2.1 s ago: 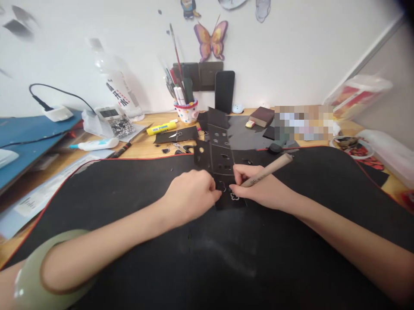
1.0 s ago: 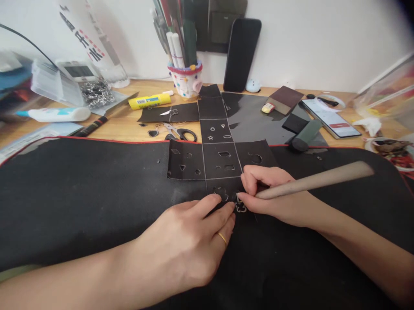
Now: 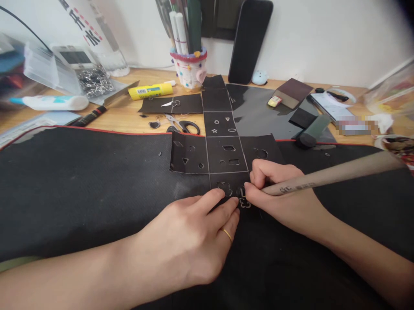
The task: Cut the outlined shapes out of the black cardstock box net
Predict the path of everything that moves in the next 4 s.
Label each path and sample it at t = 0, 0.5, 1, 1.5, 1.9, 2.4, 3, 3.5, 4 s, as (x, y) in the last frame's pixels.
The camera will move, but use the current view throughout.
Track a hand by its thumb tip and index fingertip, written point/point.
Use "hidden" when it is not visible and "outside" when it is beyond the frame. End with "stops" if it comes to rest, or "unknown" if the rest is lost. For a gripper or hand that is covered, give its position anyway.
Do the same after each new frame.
black cardstock box net: (226, 154) (226, 154) (226, 155) (226, 157) (226, 157) (228, 156) (228, 156) (230, 155) (197, 183)
gray pen-style craft knife: (323, 177) (323, 181) (321, 183) (309, 162) (311, 163) (325, 172) (330, 173) (318, 175) (309, 172)
left hand: (230, 226)/(237, 215) (230, 223)/(236, 210) (228, 230)/(237, 215) (231, 237)/(241, 221) (230, 241)/(241, 223) (232, 237)/(242, 221) (228, 236)/(240, 220) (227, 232)/(233, 218) (285, 275)/(270, 262)

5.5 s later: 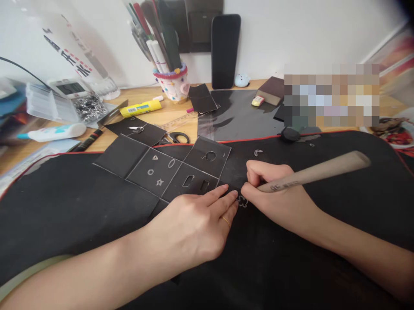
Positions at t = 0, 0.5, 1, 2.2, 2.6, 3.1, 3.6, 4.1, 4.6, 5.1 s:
black cardstock box net: (191, 183) (180, 209) (190, 228) (191, 234) (193, 234) (192, 240) (194, 240) (178, 203) (204, 169) (200, 173)
gray pen-style craft knife: (307, 175) (299, 170) (300, 171) (314, 173) (319, 175) (323, 182) (323, 181) (310, 173) (344, 148) (318, 170)
left hand: (228, 217)/(239, 206) (225, 184)/(226, 181) (225, 190)/(216, 187) (228, 201)/(234, 202) (231, 202)/(230, 203) (228, 203)/(230, 207) (228, 204)/(230, 207) (250, 251)/(237, 219) (239, 226)/(239, 222) (236, 224)/(253, 205)
right hand: (252, 187)/(267, 189) (249, 185)/(263, 187) (248, 186)/(263, 187) (254, 187)/(269, 190) (253, 188)/(270, 193) (256, 191)/(274, 198) (257, 191)/(277, 199) (249, 192)/(269, 193) (258, 170)/(283, 172) (258, 184)/(275, 183)

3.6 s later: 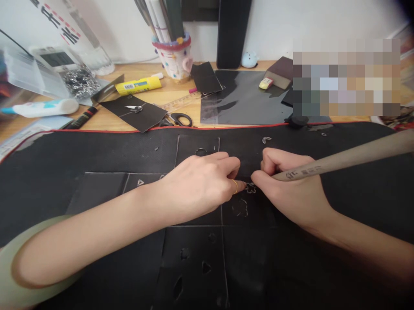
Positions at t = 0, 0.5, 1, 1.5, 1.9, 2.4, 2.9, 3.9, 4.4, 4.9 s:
black cardstock box net: (197, 219) (182, 183) (211, 149) (204, 154) (204, 154) (204, 154) (204, 155) (209, 167) (202, 164) hidden
gray pen-style craft knife: (336, 161) (322, 154) (366, 125) (331, 151) (339, 157) (335, 157) (332, 153) (324, 156) (315, 150) (312, 148)
left hand: (233, 185)/(233, 189) (254, 229)/(241, 201) (248, 204)/(243, 202) (241, 204)/(258, 187) (243, 203)/(256, 186) (243, 204)/(257, 188) (240, 204)/(256, 187) (216, 150)/(226, 141) (195, 132)/(191, 131) unknown
right hand: (262, 174)/(285, 180) (255, 175)/(276, 175) (267, 151)/(293, 154) (264, 166)/(283, 165) (261, 168)/(284, 171) (258, 174)/(281, 172) (261, 172)/(282, 169) (265, 169)/(286, 169) stops

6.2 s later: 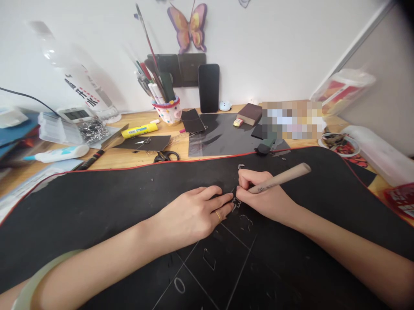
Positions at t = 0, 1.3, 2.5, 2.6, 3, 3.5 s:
black cardstock box net: (215, 261) (215, 264) (264, 273) (266, 273) (260, 271) (261, 271)
gray pen-style craft knife: (276, 181) (276, 180) (262, 174) (266, 177) (273, 184) (277, 184)
left hand: (223, 214)/(235, 206) (223, 215)/(234, 206) (233, 229)/(236, 219) (236, 233)/(241, 217) (235, 233)/(241, 213) (235, 234)/(240, 212)

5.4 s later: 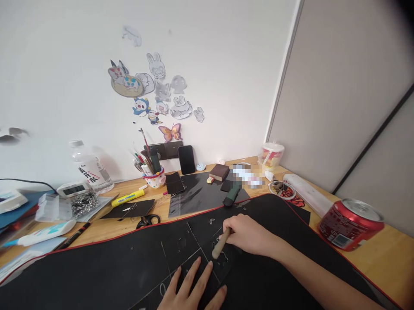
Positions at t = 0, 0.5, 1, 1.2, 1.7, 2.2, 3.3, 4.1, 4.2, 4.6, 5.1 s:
black cardstock box net: hidden hidden (184, 250) (186, 258) (185, 258) (185, 259) (186, 260) (197, 288) stops
gray pen-style craft knife: (221, 243) (232, 211) (240, 208) (244, 211) (245, 214) (240, 211) (245, 208) (245, 210) (246, 210) (229, 209) (228, 214)
right hand: (227, 238)/(230, 242) (223, 213)/(227, 226) (220, 216)/(225, 219) (224, 223)/(232, 223) (222, 222)/(231, 224) (218, 220)/(230, 226) (219, 213)/(229, 219) (222, 216)/(230, 221) (221, 217)/(229, 220) (211, 221)/(216, 221) (209, 221)/(217, 224)

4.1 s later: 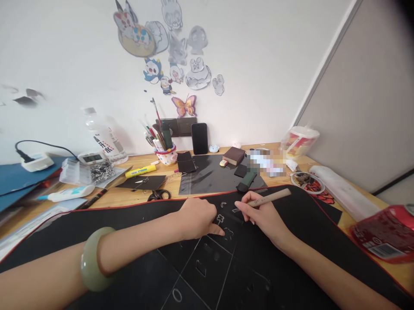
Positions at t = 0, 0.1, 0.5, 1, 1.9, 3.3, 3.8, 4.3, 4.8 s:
black cardstock box net: (206, 267) (206, 267) (207, 264) (207, 264) (207, 268) (207, 259) (182, 228) (221, 210) (217, 173)
gray pen-style craft knife: (267, 200) (267, 200) (246, 196) (245, 200) (247, 204) (251, 196) (243, 201) (234, 207) (270, 194)
left hand: (225, 233)/(206, 227) (220, 230)/(207, 225) (218, 229)/(226, 211) (216, 227)/(223, 211) (216, 227)/(223, 210) (218, 228)/(223, 210) (222, 222)/(217, 213) (215, 237)/(223, 215) (230, 229)/(232, 227)
right hand: (237, 202)/(245, 208) (236, 203)/(245, 207) (224, 205)/(230, 206) (222, 205)/(231, 210) (225, 209)/(232, 211) (223, 202)/(234, 208) unknown

